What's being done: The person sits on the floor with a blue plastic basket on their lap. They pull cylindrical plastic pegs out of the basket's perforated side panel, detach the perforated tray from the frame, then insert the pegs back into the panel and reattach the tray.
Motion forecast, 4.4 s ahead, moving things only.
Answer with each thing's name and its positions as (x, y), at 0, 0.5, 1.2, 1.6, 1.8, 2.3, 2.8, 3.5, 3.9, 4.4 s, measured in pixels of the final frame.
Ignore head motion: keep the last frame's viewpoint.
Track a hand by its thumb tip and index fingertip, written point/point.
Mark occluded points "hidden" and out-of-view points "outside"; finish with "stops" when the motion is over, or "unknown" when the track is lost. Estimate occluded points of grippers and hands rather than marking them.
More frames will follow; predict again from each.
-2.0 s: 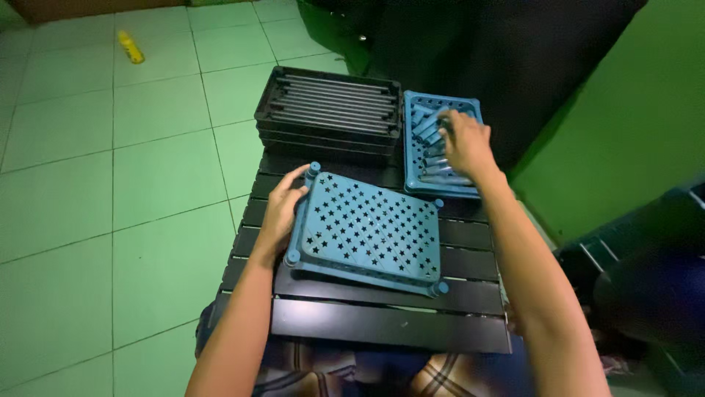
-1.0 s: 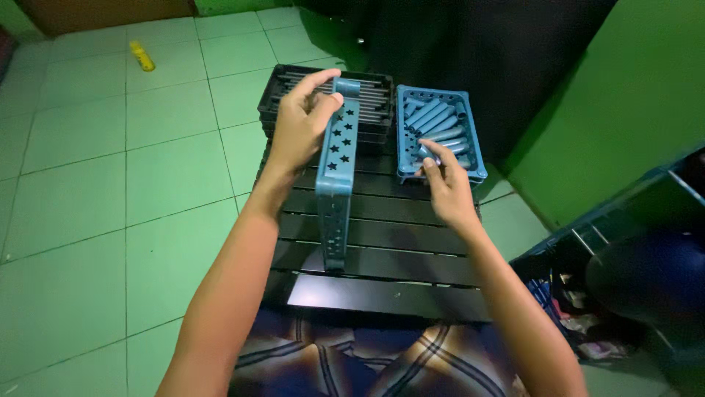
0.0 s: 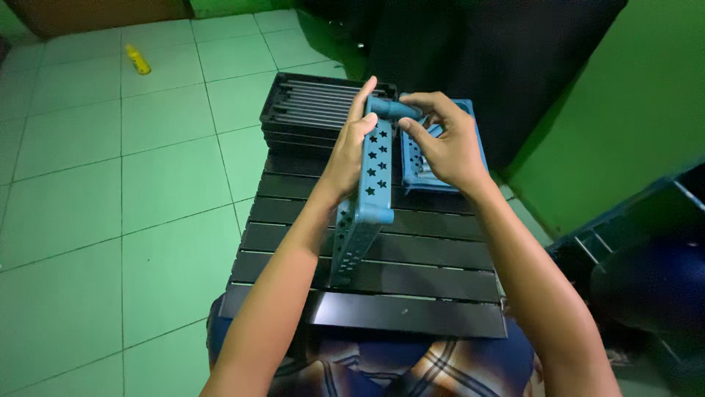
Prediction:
blue star-perforated plastic tray: (366, 193) (366, 192) (358, 190) (347, 189) (348, 188) (348, 185) (350, 184) stops
short blue plastic peg: (405, 111) (404, 111) (395, 111) (387, 108) (384, 106) (388, 101) stops
left hand: (369, 116)/(374, 77) (371, 118)/(375, 79) (362, 114)/(371, 76) (348, 112)/(358, 77) (348, 112)/(357, 77) (351, 103)/(367, 73) (352, 105)/(367, 75) (355, 103)/(367, 71) (356, 105)/(366, 69) (355, 108)/(359, 69)
right hand: (401, 125)/(404, 101) (408, 101)/(410, 124) (399, 107)/(394, 104) (385, 113)/(389, 101) (383, 106)/(384, 97) (386, 95)/(388, 106) (384, 99)/(387, 90) (386, 91)/(387, 108) (385, 98)/(385, 104) (386, 109)/(387, 88)

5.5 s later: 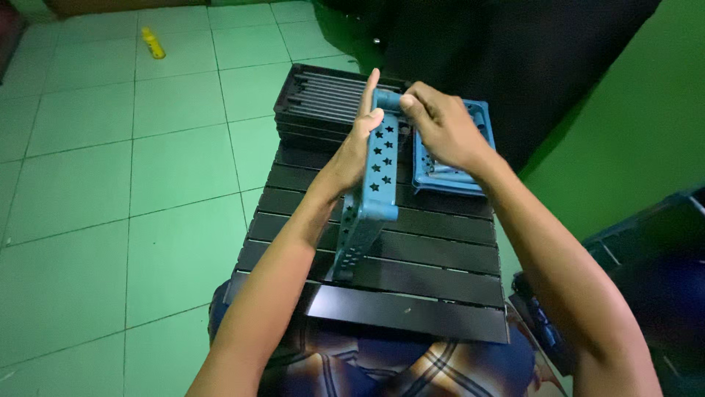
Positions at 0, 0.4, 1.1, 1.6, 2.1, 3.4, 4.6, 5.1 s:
blue star-perforated plastic tray: (370, 189) (367, 184) (369, 188) (368, 185) (371, 196) (362, 183) (354, 190) (341, 172)
short blue plastic peg: (402, 103) (402, 96) (399, 101) (407, 100) (409, 104) (394, 95) (370, 89) (349, 71)
short blue plastic peg: hidden hidden hidden hidden hidden hidden (462, 171) (447, 165)
left hand: (376, 113)/(372, 70) (373, 105)/(372, 57) (374, 111)/(377, 63) (377, 104)/(382, 57) (374, 110)/(397, 96) (356, 106)/(378, 90) (352, 126)/(357, 84) (343, 97)/(352, 86)
right hand: (405, 100)/(411, 113) (407, 88)/(417, 99) (410, 71)/(410, 111) (422, 82)/(415, 102) (458, 110)/(451, 118) (487, 127)/(486, 125) (480, 170)/(461, 164) (450, 169)/(435, 159)

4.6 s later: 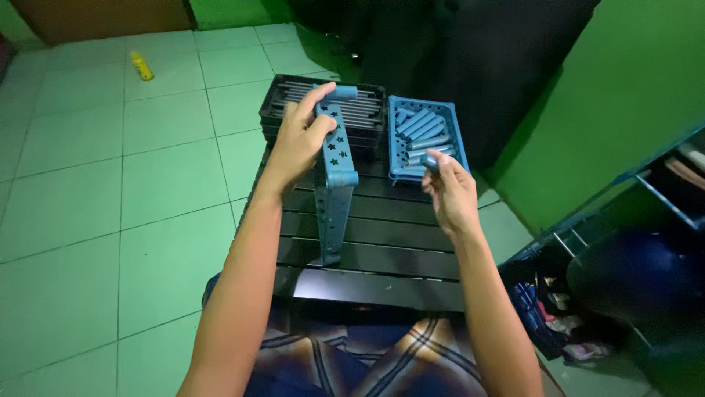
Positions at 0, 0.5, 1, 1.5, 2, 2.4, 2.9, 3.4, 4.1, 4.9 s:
blue star-perforated plastic tray: (336, 179) (325, 164) (329, 161) (329, 160) (334, 159) (336, 158) (339, 158) (342, 157) (344, 155) (347, 153)
short blue plastic peg: (345, 93) (327, 79) (321, 73) (331, 73) (349, 76) (349, 75) (352, 77) (358, 78) (361, 76) (369, 77)
short blue plastic peg: (431, 162) (414, 153) (386, 135) (360, 148) (361, 150) (362, 152) (361, 152) (366, 151) (366, 148) (376, 149)
left hand: (331, 124)/(334, 89) (323, 100)/(330, 91) (332, 100)/(340, 96) (321, 124)/(336, 109) (333, 124)/(342, 126) (332, 130)/(344, 133) (331, 131)/(348, 132) (329, 130)/(350, 130) (331, 128)/(353, 128) (334, 127)/(357, 128)
right hand: (445, 160)/(429, 157) (416, 156)/(404, 150) (392, 137)/(393, 126) (362, 158)/(365, 135) (362, 164)/(361, 138) (375, 138)/(377, 168) (369, 139)/(372, 163) (372, 153)/(374, 144) (372, 143)/(370, 146) (369, 153)/(373, 145)

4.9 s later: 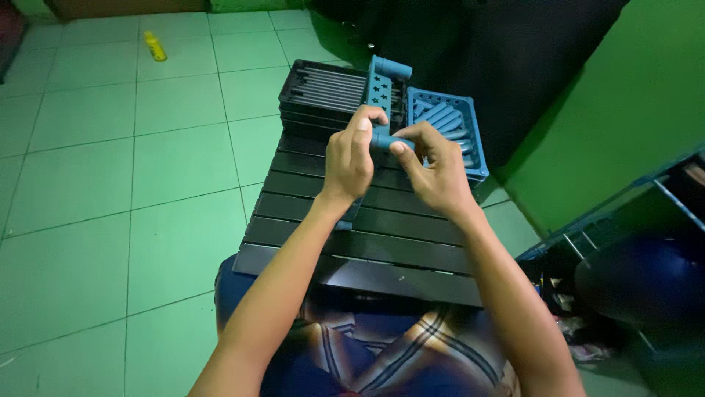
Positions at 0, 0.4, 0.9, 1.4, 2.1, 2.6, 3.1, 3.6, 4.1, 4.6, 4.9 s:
short blue plastic peg: (400, 71) (393, 68) (392, 70) (394, 71) (393, 71) (401, 75) (403, 77) (404, 76) (397, 74) (391, 70) (385, 68)
short blue plastic peg: (400, 144) (393, 143) (389, 140) (392, 146) (385, 142) (396, 147) (395, 149) (400, 156) (393, 160) stops
left hand: (361, 120)/(383, 122) (359, 121)/(380, 120) (355, 122)/(376, 122) (350, 124)/(372, 122) (352, 124)/(375, 122) (359, 126)/(382, 124) (362, 126)/(385, 121) (338, 104)/(350, 76) (377, 78)/(380, 50) (371, 80)/(367, 41) (367, 83)/(362, 40)
right hand: (393, 148)/(398, 140) (388, 150)/(397, 132) (397, 154)/(394, 129) (389, 150)/(392, 154) (379, 153)/(387, 136) (386, 157)/(392, 146) (387, 154)/(394, 154) (390, 148)/(395, 167) (418, 98)/(407, 128) (391, 79)/(392, 62) (386, 74)/(388, 65)

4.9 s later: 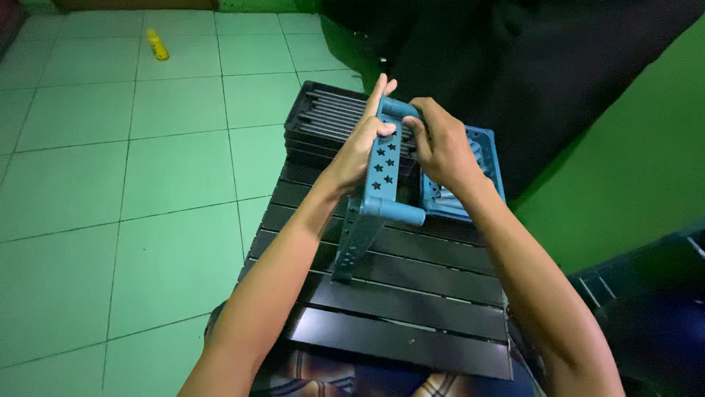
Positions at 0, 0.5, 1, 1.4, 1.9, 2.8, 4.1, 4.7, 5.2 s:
blue star-perforated plastic tray: (370, 192) (371, 196) (355, 191) (376, 196) (389, 185) (370, 190) stops
short blue plastic peg: (407, 110) (409, 115) (383, 106) (304, 141) (313, 286) (365, 283) (366, 276) stops
short blue plastic peg: (409, 215) (410, 213) (345, 216) (308, 268) (394, 268) hidden hidden hidden hidden
left hand: (385, 127)/(381, 75) (387, 126)/(384, 80) (333, 126)/(346, 69) (270, 143)/(311, 115) (341, 229)/(344, 201) (364, 264)/(357, 241) (352, 205)/(349, 190) (352, 201)/(344, 193) (350, 204)/(342, 196)
right hand: (407, 118)/(409, 106) (405, 112)/(403, 118) (432, 195)/(420, 212) (446, 187)/(434, 176) (448, 161)/(474, 107) (389, 202)/(378, 180) (449, 179)/(461, 168) (428, 158)/(432, 137) (428, 158)/(431, 143)

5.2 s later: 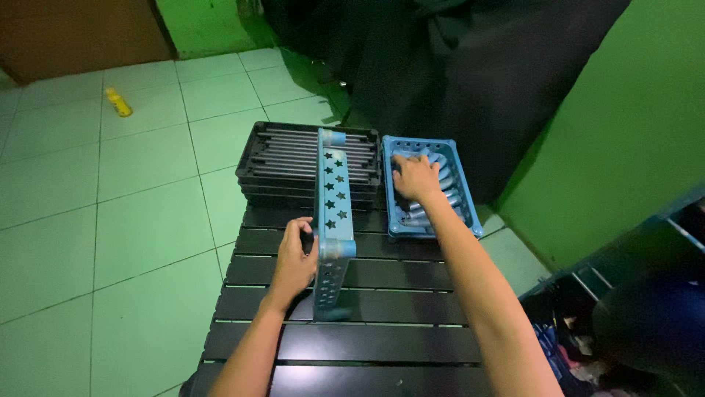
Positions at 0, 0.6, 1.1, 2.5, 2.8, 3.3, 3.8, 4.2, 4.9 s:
short blue plastic peg: hidden (408, 150) (392, 153) (349, 139) stops
left hand: (318, 237)/(308, 231) (317, 235)/(306, 229) (284, 190)/(287, 176) (318, 143)/(332, 132) (319, 141)/(334, 128) (321, 136)/(336, 123) (318, 142)/(332, 130) (319, 133)/(334, 109) (319, 135)/(325, 107)
right hand: (395, 175)/(395, 160) (400, 157)/(404, 149) (393, 166)/(398, 141) (352, 149)/(352, 130) (353, 133)/(352, 145) (347, 139)/(349, 140) (344, 139)/(346, 145) (344, 140)/(345, 139) (349, 149)/(347, 130)

